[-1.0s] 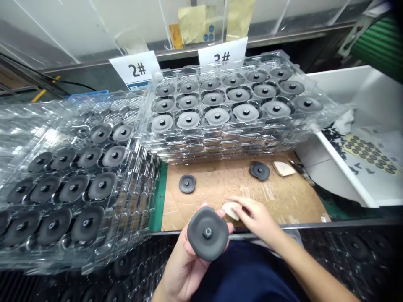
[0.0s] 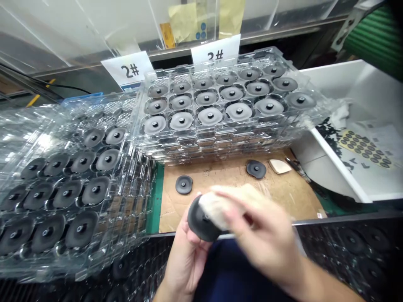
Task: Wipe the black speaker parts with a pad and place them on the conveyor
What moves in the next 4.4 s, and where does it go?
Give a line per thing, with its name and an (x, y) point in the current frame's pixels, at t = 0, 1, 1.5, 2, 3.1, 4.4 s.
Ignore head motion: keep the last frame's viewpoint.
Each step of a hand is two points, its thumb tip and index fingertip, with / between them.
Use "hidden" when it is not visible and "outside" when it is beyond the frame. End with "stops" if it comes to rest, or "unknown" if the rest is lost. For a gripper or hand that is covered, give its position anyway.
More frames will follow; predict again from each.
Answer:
black speaker part: (206, 217) (201, 224) (196, 216) hidden (226, 210) outside
white triangular wiping pad: (215, 210) (245, 210) hidden hidden (222, 189) (222, 189)
right hand: (227, 210)/(215, 196) (241, 213)/(229, 196) (203, 241)/(183, 230) (205, 221)/(191, 229) (243, 203)/(233, 194) (208, 231)/(204, 224)

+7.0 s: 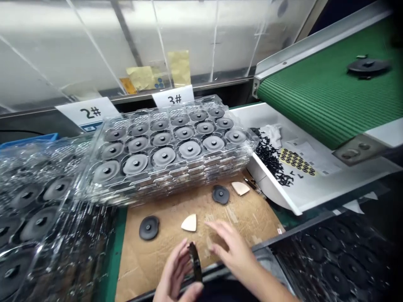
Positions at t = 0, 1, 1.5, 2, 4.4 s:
black speaker part: (196, 263) (161, 255) (167, 284) outside outside
white triangular wiping pad: (190, 223) (136, 274) (180, 288) (141, 299) hidden
left hand: (185, 277)/(178, 243) (154, 272)/(158, 242) (159, 298)/(168, 251) outside/(187, 280) (152, 301)/(165, 271)
right hand: (208, 246)/(203, 226) (150, 283)/(135, 280) (175, 294)/(159, 290) (164, 280)/(149, 282) (149, 291)/(132, 299)

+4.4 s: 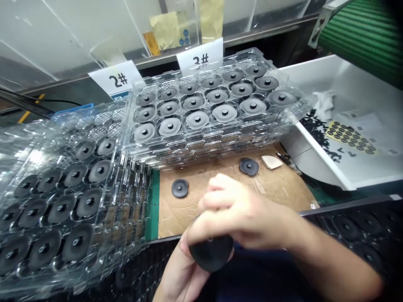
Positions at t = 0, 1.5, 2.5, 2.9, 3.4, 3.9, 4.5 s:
black speaker part: (211, 246) (205, 230) (196, 222) (206, 231) (213, 232) (216, 253) (205, 221)
white triangular wiping pad: hidden (229, 202) (189, 234) (221, 199) (251, 204) (247, 205) (241, 206)
left hand: (204, 232)/(210, 215) (186, 228)/(199, 203) (196, 227)/(192, 199) (187, 236)/(201, 204) (194, 238)/(209, 207) (202, 241)/(210, 212) (195, 227)/(195, 200)
right hand: (207, 223)/(191, 226) (232, 202)/(220, 198) (208, 239)/(191, 232) (231, 200)/(216, 194) (252, 204)/(243, 194) (220, 243)/(197, 246) (243, 211)/(231, 196)

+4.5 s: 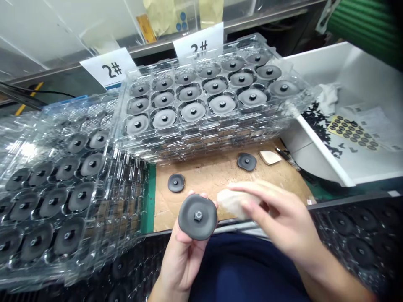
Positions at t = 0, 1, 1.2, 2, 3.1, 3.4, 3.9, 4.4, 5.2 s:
black speaker part: (198, 216) (171, 224) (177, 221) (182, 214) (206, 229) (206, 240) (214, 240) (214, 219) (252, 198)
white triangular wiping pad: (234, 202) (217, 233) (185, 239) (178, 225) (220, 193) stops
left hand: (187, 223)/(189, 196) (167, 234)/(163, 200) (171, 229)/(166, 196) (176, 223)/(176, 194) (218, 246)/(172, 198) (220, 265)/(194, 197) (229, 278)/(192, 194) (227, 244)/(192, 184) (260, 232)/(225, 165)
right hand: (236, 207)/(224, 192) (224, 231)/(205, 240) (214, 236)/(191, 237) (199, 239)/(180, 232) (230, 229)/(219, 219) (218, 250)/(207, 237) (229, 257)/(223, 247) (227, 229)/(222, 224) (263, 209)/(264, 211)

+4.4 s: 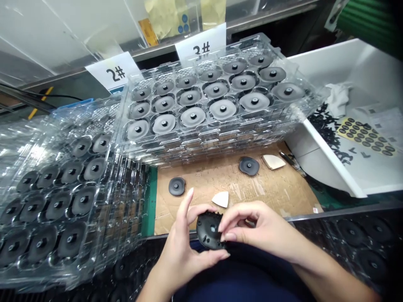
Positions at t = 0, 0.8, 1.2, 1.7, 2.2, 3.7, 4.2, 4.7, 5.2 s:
black speaker part: (212, 230) (243, 216) (246, 212) (245, 210) (253, 231) (20, 167) (44, 158) (58, 152) (58, 152)
black speaker part: (177, 186) (177, 186) (177, 186) (177, 186) (177, 186) (177, 186) (177, 186) (181, 199) (191, 227)
left hand: (225, 256)/(191, 192) (260, 246)/(224, 174) (262, 241)/(230, 173) (262, 239)/(230, 171) (284, 266)/(238, 182) (10, 161)/(15, 174) (18, 162)/(17, 161) (160, 241)/(166, 221) (170, 234)/(183, 215)
right hand: (225, 242)/(220, 235) (263, 223)/(264, 225) (267, 221)/(266, 216) (265, 218)/(263, 209) (277, 242)/(279, 236) unknown

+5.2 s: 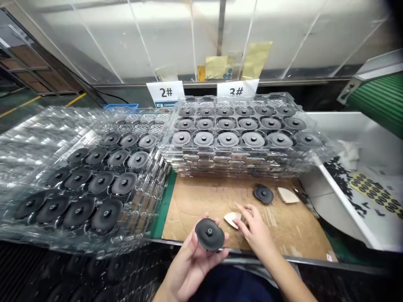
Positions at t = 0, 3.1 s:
white triangular wiping pad: (232, 220) (217, 205)
left hand: (196, 232)/(207, 219) (209, 240)/(212, 211)
right hand: (235, 223)/(232, 208) (227, 205)/(215, 204)

